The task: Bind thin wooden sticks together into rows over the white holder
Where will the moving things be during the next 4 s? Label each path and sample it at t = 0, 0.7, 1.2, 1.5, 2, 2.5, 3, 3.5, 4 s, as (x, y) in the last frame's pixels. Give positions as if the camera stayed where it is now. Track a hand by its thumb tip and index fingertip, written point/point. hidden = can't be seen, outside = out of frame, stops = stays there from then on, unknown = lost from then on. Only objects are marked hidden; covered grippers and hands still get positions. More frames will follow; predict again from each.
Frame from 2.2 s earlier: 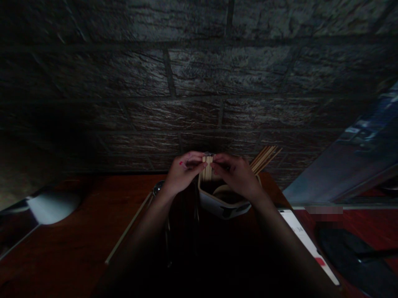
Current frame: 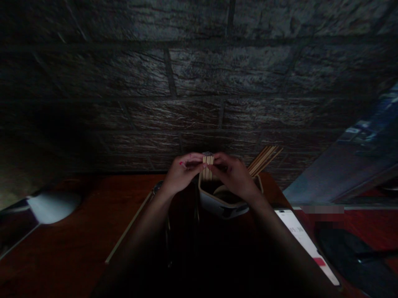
left hand: (207, 164)/(207, 159) (208, 167)/(207, 163) (207, 167)/(208, 166) (208, 170)/(210, 168) (208, 172)/(211, 169) (211, 172)/(214, 170) stops
right hand: (209, 166)/(208, 164) (210, 169)/(207, 167) (209, 168)/(207, 168) (209, 171)/(208, 168) (209, 173)/(207, 167) (209, 173)/(209, 170) (211, 177)/(209, 173) (211, 175)/(209, 172) (208, 178)/(210, 177)

